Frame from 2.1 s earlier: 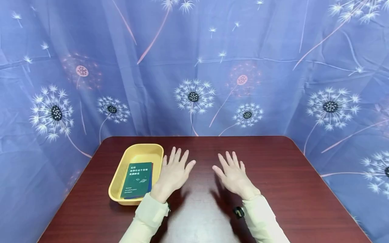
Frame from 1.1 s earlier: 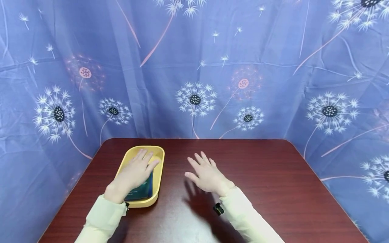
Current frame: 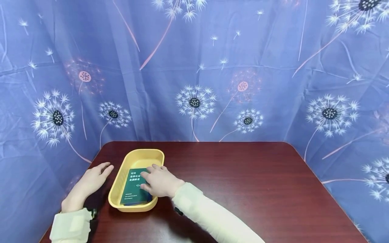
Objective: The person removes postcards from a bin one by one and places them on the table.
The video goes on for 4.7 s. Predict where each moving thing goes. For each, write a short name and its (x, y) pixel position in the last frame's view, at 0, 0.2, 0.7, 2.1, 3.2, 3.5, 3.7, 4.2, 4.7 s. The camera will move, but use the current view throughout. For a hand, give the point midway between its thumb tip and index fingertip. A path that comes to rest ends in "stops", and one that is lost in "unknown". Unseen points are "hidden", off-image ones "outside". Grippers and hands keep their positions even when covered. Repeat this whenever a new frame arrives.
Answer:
green postcard with text and small drawing: (136, 186) (136, 186) (137, 186) (137, 183) (136, 176) (139, 171) (145, 168) (165, 164) (182, 167)
left hand: (114, 164) (114, 166) (121, 169) (125, 174) stops
right hand: (144, 182) (143, 185) (143, 181) (140, 177) (142, 169) (147, 164) (155, 161) (176, 161) (191, 165)

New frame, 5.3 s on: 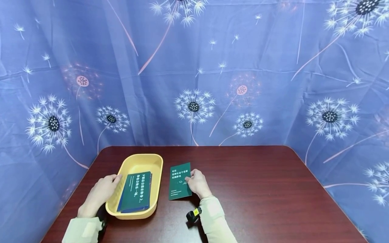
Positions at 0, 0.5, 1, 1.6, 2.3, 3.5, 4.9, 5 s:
right hand: (189, 178) (188, 181) (187, 185) (187, 185) (185, 182) (159, 171) (137, 185) (137, 185)

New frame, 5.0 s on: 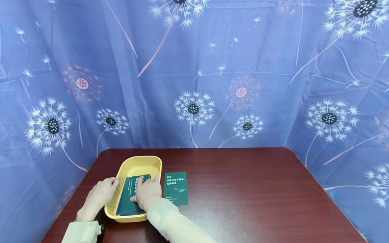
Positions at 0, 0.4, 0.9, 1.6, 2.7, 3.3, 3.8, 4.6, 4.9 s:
green postcard with two long text lines: (134, 194) (133, 192) (133, 190) (133, 191) (169, 176) (181, 185) (181, 186) stops
right hand: (136, 188) (138, 184) (142, 182) (138, 183) (179, 174) (192, 182) (191, 184) stops

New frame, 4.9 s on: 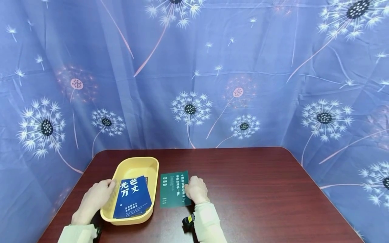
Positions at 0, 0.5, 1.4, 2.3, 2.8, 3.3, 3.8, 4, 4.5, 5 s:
blue postcard with four large characters: (132, 197) (132, 197) (132, 197) (132, 197) (132, 197) (132, 197) (132, 197) (132, 197) (129, 196) (124, 197)
right hand: (189, 187) (190, 184) (193, 181) (185, 176) (170, 175) (144, 183) (132, 181) (132, 178) (134, 183) (135, 186)

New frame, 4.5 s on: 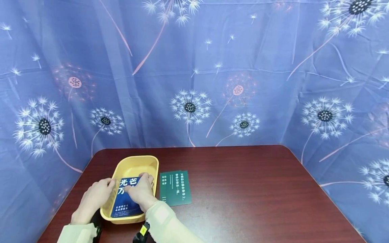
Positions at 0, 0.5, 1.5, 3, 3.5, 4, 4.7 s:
blue postcard with four large characters: (128, 197) (125, 197) (127, 187) (172, 175) (183, 181) (184, 186) (185, 187)
right hand: (133, 182) (134, 185) (139, 176) (182, 168) (195, 168) (195, 173) (197, 177)

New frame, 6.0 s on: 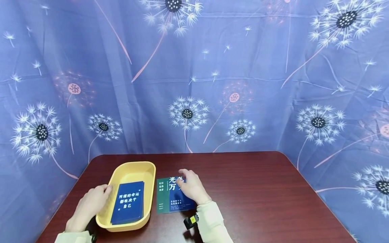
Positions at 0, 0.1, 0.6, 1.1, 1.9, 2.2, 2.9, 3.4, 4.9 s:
blue postcard with three-line quote: (128, 202) (128, 202) (128, 202) (128, 202) (128, 202) (128, 202) (125, 200) (125, 201) (129, 193)
right hand: (180, 176) (177, 176) (163, 179) (153, 182) (136, 192) (129, 199) (126, 193) (127, 197) (140, 177)

